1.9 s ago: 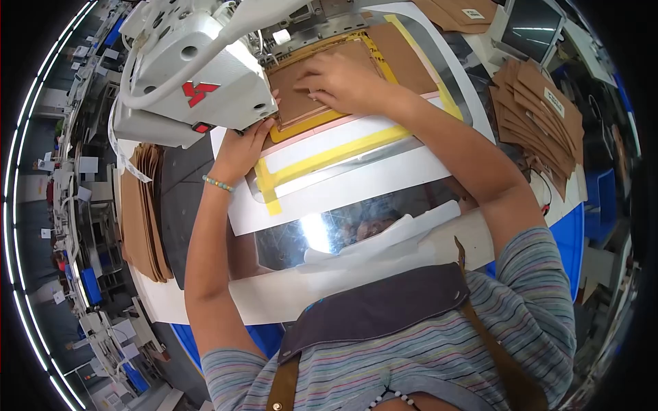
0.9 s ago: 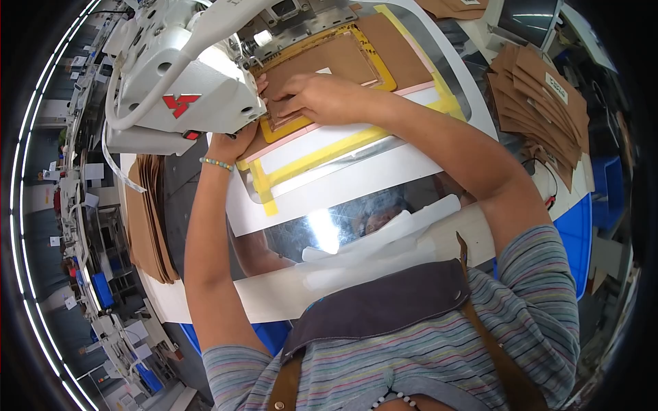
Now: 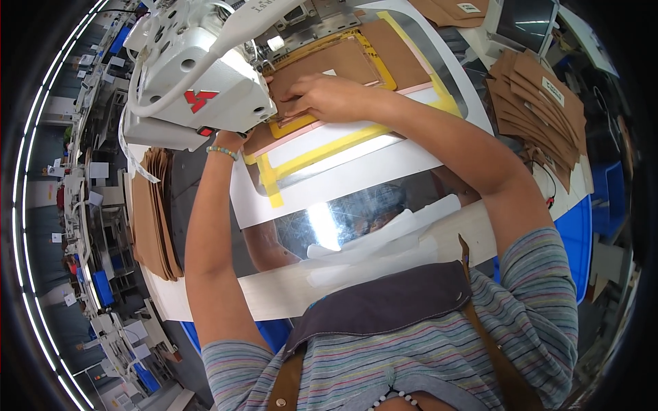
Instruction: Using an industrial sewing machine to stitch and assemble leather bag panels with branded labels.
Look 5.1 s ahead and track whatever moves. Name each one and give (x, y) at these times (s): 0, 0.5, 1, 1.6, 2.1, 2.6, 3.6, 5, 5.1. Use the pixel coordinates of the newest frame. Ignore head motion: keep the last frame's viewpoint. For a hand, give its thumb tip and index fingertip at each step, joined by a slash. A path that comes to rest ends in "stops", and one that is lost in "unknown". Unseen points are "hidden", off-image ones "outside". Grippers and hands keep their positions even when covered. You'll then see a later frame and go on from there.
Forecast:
brown bag panel with branded label: (325, 77) (323, 78) (327, 108) (337, 129) (340, 129) (340, 128) (311, 141) (259, 168) (258, 169)
left hand: (260, 94)/(265, 78) (262, 111)/(262, 85) (255, 121)/(255, 106) (252, 150)/(254, 138) (291, 161)/(297, 140) (308, 159)/(310, 132) (318, 156)/(315, 128) (278, 160)/(277, 138) (267, 165)/(268, 144)
right hand: (309, 108)/(288, 114) (306, 110)/(287, 114) (301, 98)/(285, 95) (315, 121)/(296, 121) (396, 105)/(375, 90) (398, 104)/(379, 88) (375, 108)/(352, 99) (347, 125)/(327, 119) (347, 131)/(328, 126)

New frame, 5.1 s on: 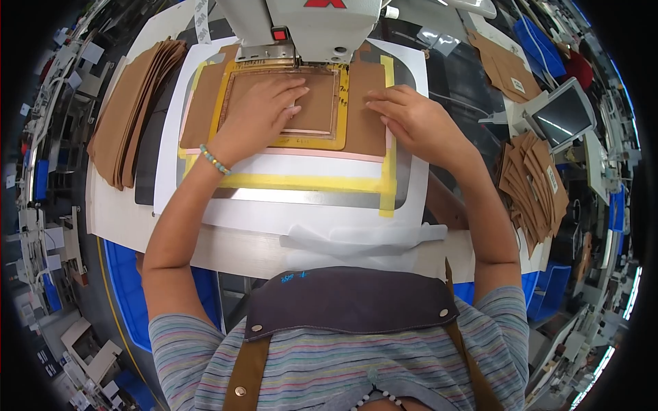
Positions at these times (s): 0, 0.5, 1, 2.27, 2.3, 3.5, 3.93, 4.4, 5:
brown bag panel with branded label: (283, 107) (281, 106) (281, 99) (295, 63) (296, 60) (339, 67) (382, 68) (319, 114) (247, 177)
left hand: (291, 109)/(304, 90) (301, 143)/(318, 125) (305, 139)/(318, 117) (293, 86)/(301, 74) (287, 85)/(295, 73) (245, 95)/(249, 70) (290, 89)/(286, 76) (204, 130)/(199, 128) (241, 208)/(211, 172)
right hand: (388, 119)/(373, 105) (349, 150)/(325, 135) (348, 149)/(329, 136) (370, 110)/(358, 98) (369, 111)/(358, 99) (430, 112)/(426, 107) (466, 116)/(461, 114) (428, 172)/(428, 170) (314, 206)/(291, 185)

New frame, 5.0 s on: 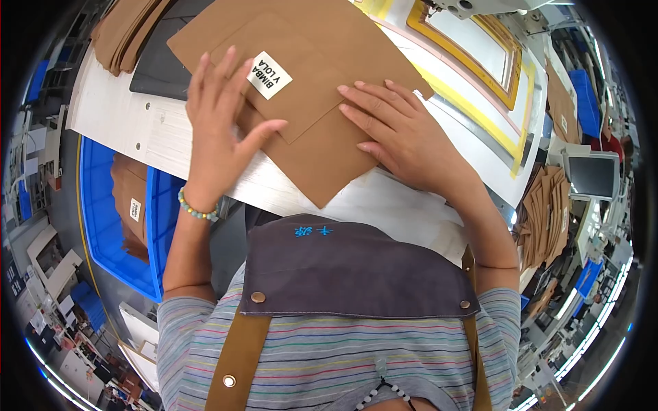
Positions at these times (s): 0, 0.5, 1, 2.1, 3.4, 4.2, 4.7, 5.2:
brown bag panel with branded label: (298, 82) (300, 80) (296, 82) (343, 3) (500, 61) (502, 55) stops
left hand: (273, 117)/(254, 61) (300, 133)/(282, 71) (235, 143)/(210, 116) (347, 7)/outside (514, 45)/(510, 35) (497, 21)/(503, 23) unknown
right hand: (365, 144)/(348, 110) (362, 138)/(343, 107) (363, 138)/(345, 107) (409, 9)/(400, 2) (537, 63)/(536, 51) (538, 64)/(540, 48) stops

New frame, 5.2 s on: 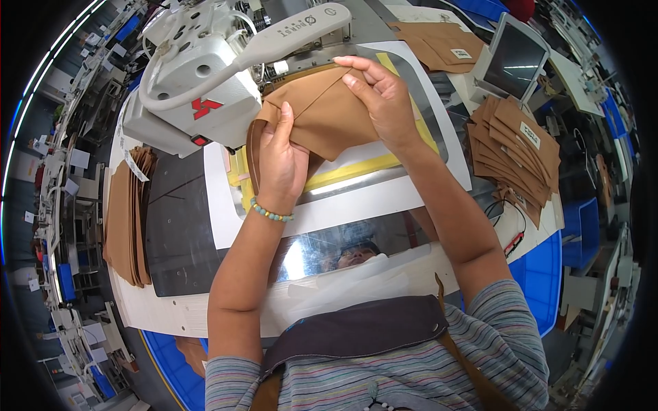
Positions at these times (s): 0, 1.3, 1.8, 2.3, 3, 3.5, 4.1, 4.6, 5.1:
brown bag panel with branded label: (317, 115) (319, 116) (339, 81) (338, 85) (337, 86) (335, 87) (382, 87) (351, 104) (355, 95)
left hand: (282, 104)/(297, 88) (305, 114)/(300, 96) (305, 64)/(313, 52) (315, 72)/(310, 57) (315, 72)/(310, 55) (306, 73)/(310, 57) (308, 83)/(318, 71) (321, 86)/(315, 70) (324, 85)/(320, 73)
right hand: (346, 79)/(333, 63) (343, 81)/(338, 65) (361, 36)/(360, 26) (358, 42)/(362, 30) (360, 44)/(362, 31) (359, 46)/(361, 34) (445, 69)/(440, 69) (349, 57)/(350, 60) (373, 42)/(366, 43)

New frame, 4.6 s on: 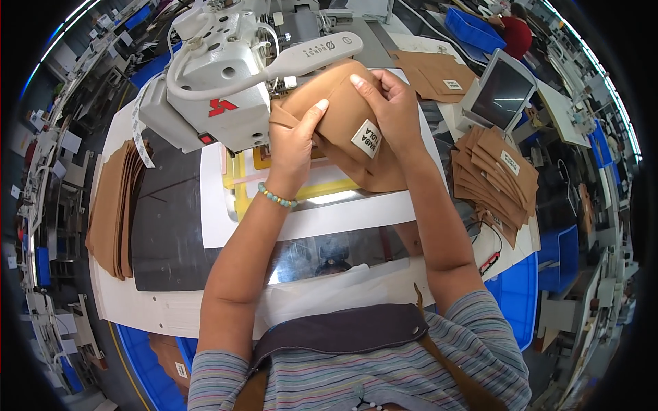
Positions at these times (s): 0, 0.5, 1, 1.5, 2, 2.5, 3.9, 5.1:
brown bag panel with branded label: (347, 123) (353, 115) (352, 116) (351, 120) (344, 111) (358, 107) stops
left hand: (324, 105)/(319, 89) (327, 103)/(323, 92) (319, 100)/(323, 94) (342, 121)/(346, 96) (354, 134)/(334, 77) (352, 120)/(301, 74) (332, 116)/(298, 75) (341, 118)/(317, 80)
right hand: (352, 81)/(352, 84) (375, 69)/(368, 70) (378, 69)/(373, 72) (366, 79)/(351, 70) (361, 81)/(337, 84) (385, 75)/(357, 76) (391, 71)/(365, 71) (393, 71)/(364, 70)

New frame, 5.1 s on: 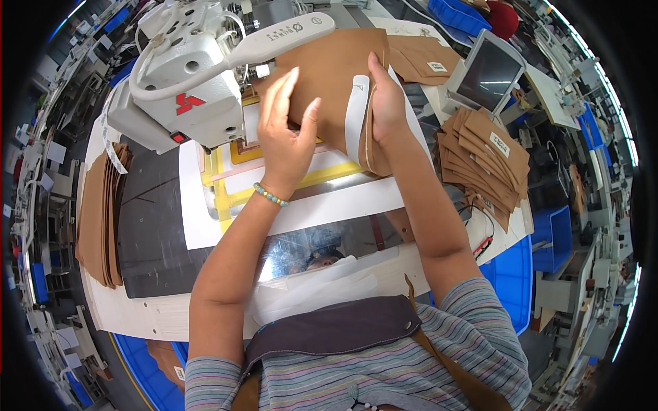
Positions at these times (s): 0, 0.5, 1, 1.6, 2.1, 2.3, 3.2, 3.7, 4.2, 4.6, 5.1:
brown bag panel with branded label: (331, 92) (323, 105) (338, 122) (329, 118) (328, 118) (328, 118) (326, 123) (328, 122) (369, 100) (117, 342) (177, 367)
left hand: (318, 105)/(290, 67) (277, 87)/(294, 67) (280, 85)/(296, 73) (282, 88)/(297, 80) (277, 88)/(297, 80) (275, 90)/(297, 80) (262, 92)/(285, 81) (262, 91)/(283, 82) (315, 127)/(299, 105) (113, 387)/(108, 385) (169, 377)/(158, 390)
right hand: (372, 52)/(342, 54) (340, 61)/(341, 41) (343, 61)/(336, 66) (349, 57)/(346, 72) (351, 57)/(344, 71) (352, 57)/(343, 67) (367, 54)/(358, 81) (366, 54)/(352, 76) (420, 51)/(400, 42) (422, 26)/(401, 27) (452, 26)/(431, 26)

